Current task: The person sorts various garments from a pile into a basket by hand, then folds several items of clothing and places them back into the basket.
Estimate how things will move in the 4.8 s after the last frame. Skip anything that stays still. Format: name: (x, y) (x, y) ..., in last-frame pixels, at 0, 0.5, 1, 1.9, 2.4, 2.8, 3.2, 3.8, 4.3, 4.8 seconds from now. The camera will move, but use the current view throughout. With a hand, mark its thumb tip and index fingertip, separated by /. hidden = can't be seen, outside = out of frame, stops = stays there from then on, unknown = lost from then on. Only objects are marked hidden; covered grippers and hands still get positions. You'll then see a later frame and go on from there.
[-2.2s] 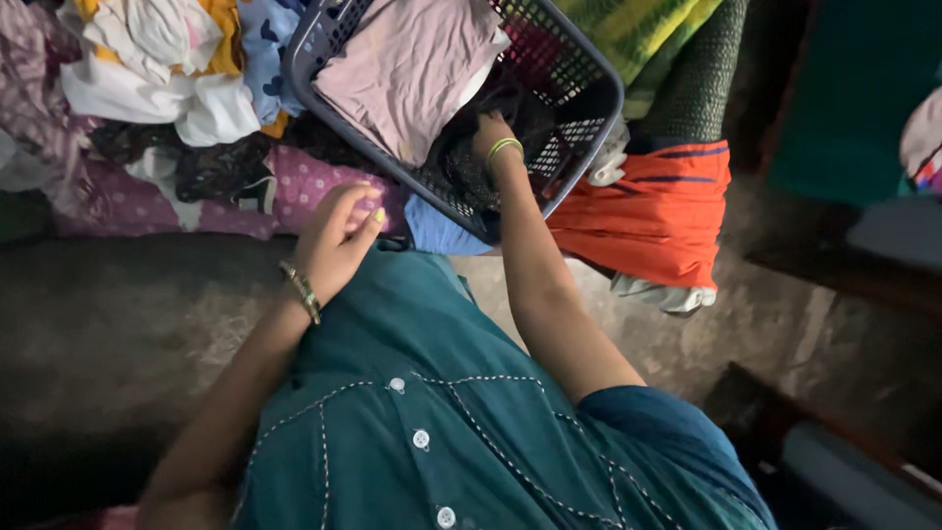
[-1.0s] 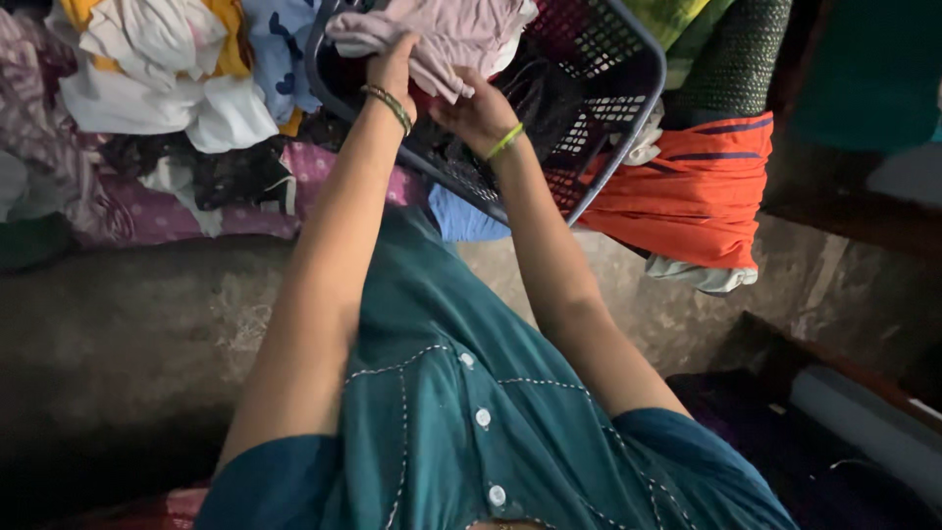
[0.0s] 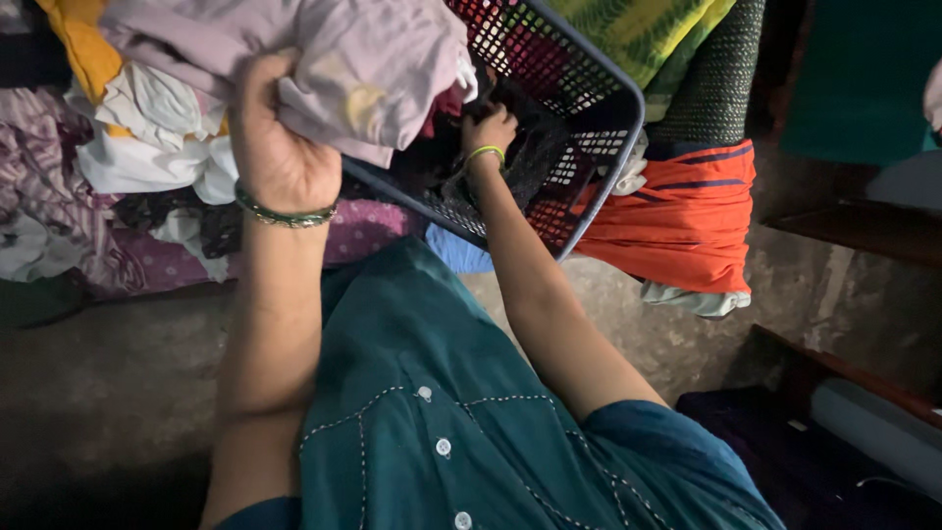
folded pale pink garment bundle: (331, 62) (401, 66) (409, 68) (407, 96) (340, 111) (316, 125) (336, 118) (328, 105) (306, 202) (306, 202)
black patterned shorts: hidden hidden (495, 132) (641, 113) (640, 92) (589, 88) (530, 93) (552, 103) (455, 142) (348, 170)
left hand: (273, 51)/(276, 51) (326, 40)/(336, 26) (320, 20)/(332, 13) (357, 61)/(360, 47) (274, 148)/(281, 130) (294, 161)/(290, 142) (294, 150)/(286, 135) (380, 161)/(379, 139) (387, 145)/(387, 118) (382, 144)/(389, 116)
right hand: (465, 112)/(495, 103) (430, 107)/(434, 96) (545, 87)/(538, 89) (753, 106)/(752, 127) (725, 103)/(726, 92) (655, 73)/(652, 71) (596, 83)/(595, 66) (659, 94)/(657, 66) (627, 120)/(616, 88) (512, 121)/(506, 86)

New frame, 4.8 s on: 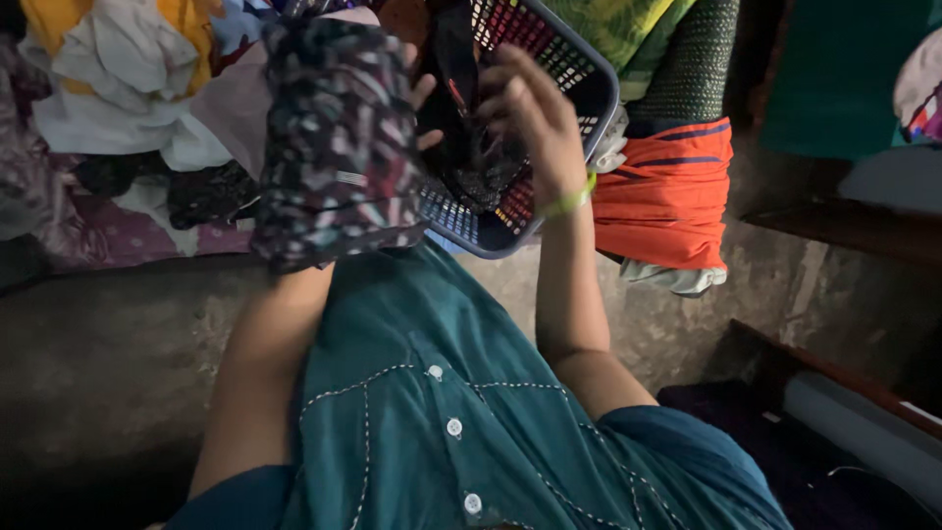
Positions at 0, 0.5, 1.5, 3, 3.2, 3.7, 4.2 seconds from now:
black patterned shorts: (341, 147) (284, 159) (222, 196) (432, 155) (473, 153) (509, 153) (493, 151)
black T-shirt with red lettering: (456, 66) (454, 41) (295, 45) (286, 97) stops
folded orange spotted garment: (405, 22) (405, 22) (405, 22) (405, 22) (405, 22) (405, 22) (403, 45)
left hand: (378, 120)/(385, 92) (270, 142)/(285, 120) (218, 163)/(236, 140) (401, 119)/(427, 114) (426, 125)/(426, 113) (448, 153)/(438, 104) (310, 115)/(275, 73)
right hand: (516, 93)/(508, 59) (440, 96)/(480, 74) (334, 88)/(281, 38) (491, 153)/(509, 131) (519, 152)/(554, 144) (463, 122)/(464, 91) (423, 89)/(447, 64)

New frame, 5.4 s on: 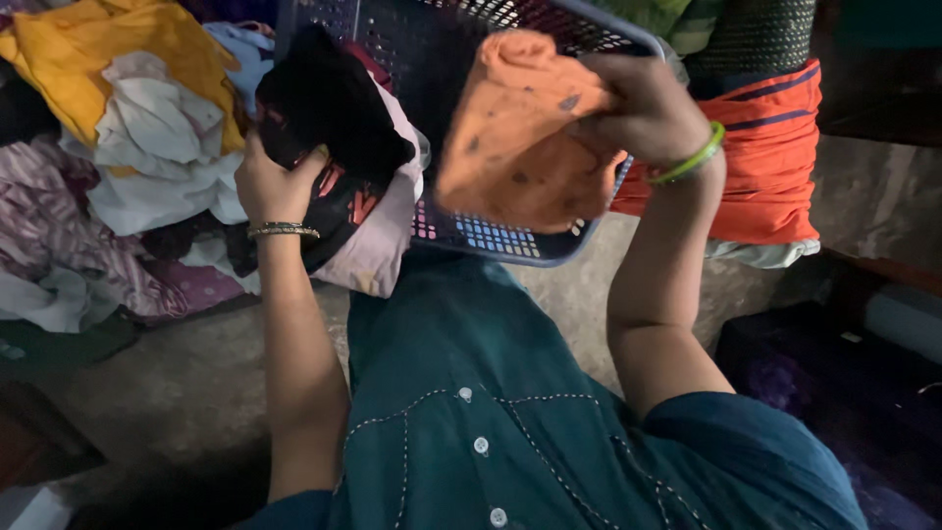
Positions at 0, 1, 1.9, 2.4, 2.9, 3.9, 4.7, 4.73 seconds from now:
folded pale pink garment bundle: (380, 221) (386, 239) (400, 215) (400, 138) (388, 126) (525, 140) outside outside
black T-shirt with red lettering: (331, 132) (340, 149) (357, 139) (381, 161) (379, 148) (481, 54) (430, 73) (431, 75)
folded orange spotted garment: (523, 135) (521, 128) (554, 68) stops
gray-blue plastic laundry basket: (478, 110) (478, 110) (478, 110) (478, 110) (478, 110) (478, 110) (495, 48) (497, 50)
left hand: (325, 148)/(269, 122) (331, 140)/(277, 124) (320, 146)/(281, 139) (331, 190)/(291, 167) (359, 187)/(345, 180) (401, 87)/(388, 63) (376, 122)/(326, 102) (370, 122)/(324, 102)
right hand: (587, 134)/(569, 85) (461, 99)/(486, 62) (426, 158)/(403, 167) (451, 166)/(454, 169) (452, 153)/(448, 157) (475, 111)/(462, 117) (460, 66)/(449, 69) (463, 64)/(449, 68)

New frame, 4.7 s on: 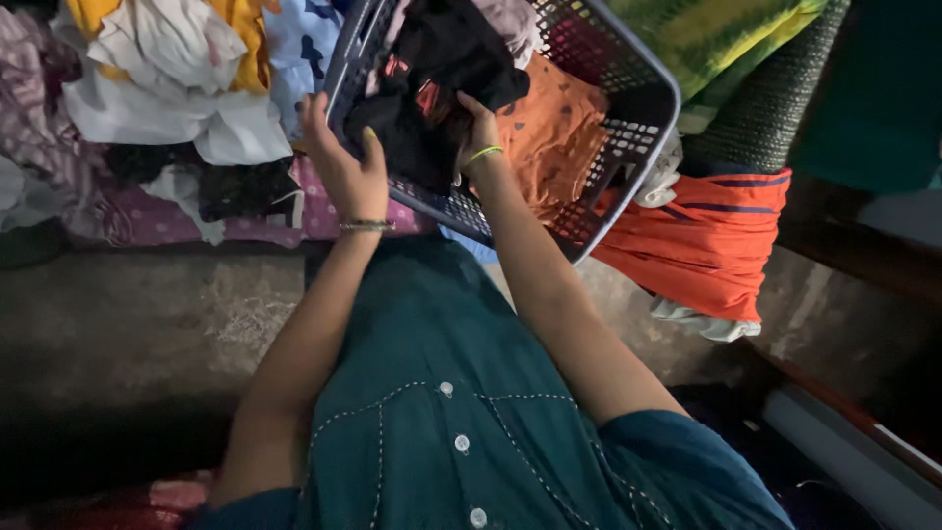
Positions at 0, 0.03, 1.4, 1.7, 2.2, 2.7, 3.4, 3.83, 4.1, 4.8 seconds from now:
folded pale pink garment bundle: (493, 29) (498, 32) (450, 113) (450, 113) (464, 127) (376, 65) (353, 83) stops
black T-shirt with red lettering: (430, 88) (430, 90) (425, 68) (440, 72) (451, 69) (444, 76) (429, 85) stops
small white cloth with pink print: (169, 41) (169, 41) (169, 41) (169, 41) (169, 41) (169, 41) (169, 41) (169, 41) (152, 24) (292, 166)
left hand: (366, 127)/(320, 93) (360, 125)/(317, 91) (336, 109)/(315, 78) (339, 110)/(318, 76) (439, 139)/(432, 136) (464, 194)/(458, 174) (428, 157)/(398, 142) (239, 62)/(213, 39) (189, 41)/outside (314, 151)/(310, 115)
right hand: (462, 93)/(450, 92) (465, 92)/(450, 91) (461, 8)/outside (529, 89)/(517, 37) (508, 71)/(543, 52) (520, 60)/(531, 33) (400, 47)/(415, 10) (429, 167)/(420, 131) (438, 195)/(435, 177) (390, 210)/(399, 162)

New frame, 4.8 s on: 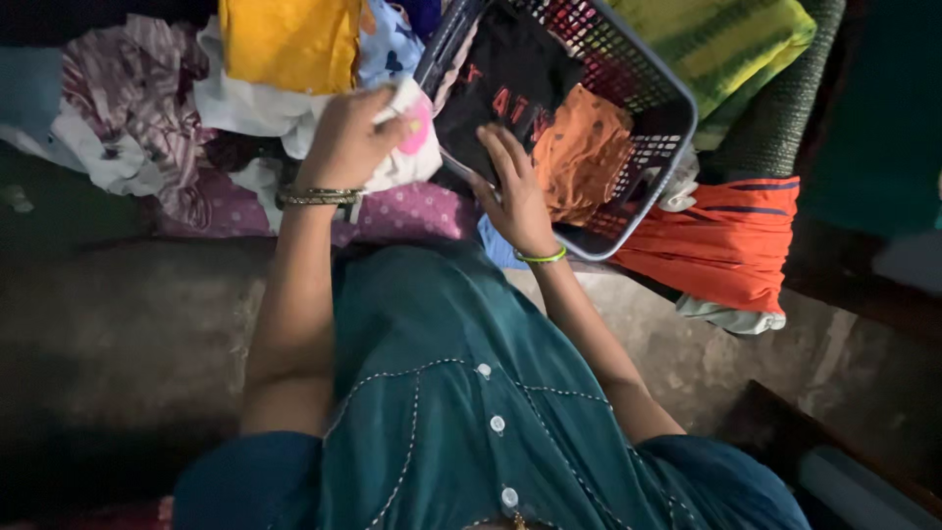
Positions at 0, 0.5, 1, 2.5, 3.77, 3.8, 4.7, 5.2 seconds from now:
small white cloth with pink print: (397, 135) (503, 191) (519, 211) (531, 361) outside outside outside outside
left hand: (415, 123)/(411, 97) (451, 203)/(448, 171) (481, 172)/(483, 132) (502, 339)/(518, 344) (412, 518)/(422, 518) (408, 521)/(418, 522) (282, 520)/(297, 525) outside
right hand: (471, 180)/(482, 132) (538, 165)/(534, 150) (548, 188)/(555, 179) (500, 389)/(553, 344) outside/(431, 528) outside outside outside

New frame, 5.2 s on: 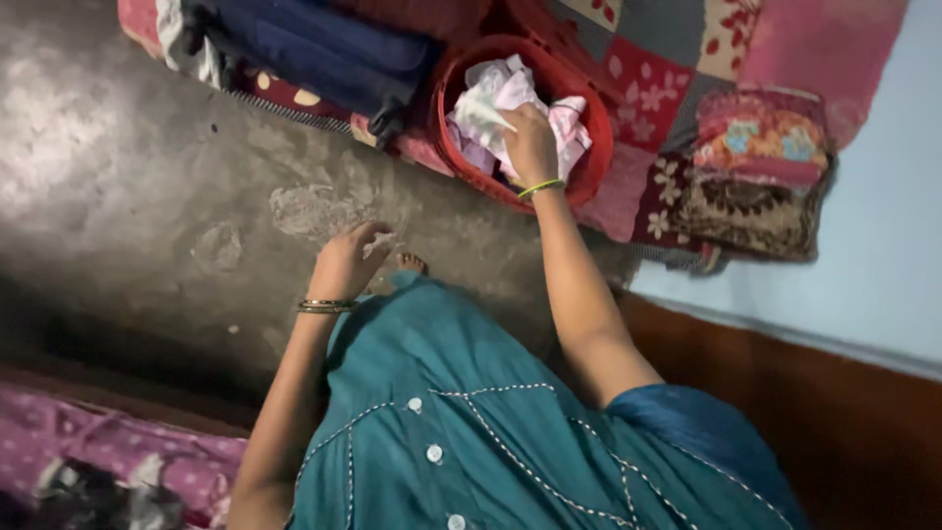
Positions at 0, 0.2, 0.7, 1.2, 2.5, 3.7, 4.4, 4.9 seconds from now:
small white cloth with pink print: (486, 106) (507, 89) (607, 93) (607, 93) hidden hidden hidden hidden
small black printed garment: (91, 498) (91, 498) (91, 498) (91, 498) (121, 444) outside outside outside
left hand: (386, 247)/(386, 227) (408, 250)/(403, 230) (407, 247)/(388, 232) (284, 308)/(261, 301) (170, 383)/(162, 392) (118, 426)/(22, 452) outside outside
right hand: (501, 133)/(498, 117) (508, 141)/(495, 118) (469, 178)/(454, 135) (319, 287)/(295, 276) (271, 321)/(251, 320) (102, 434)/(82, 474) outside (101, 453)/outside

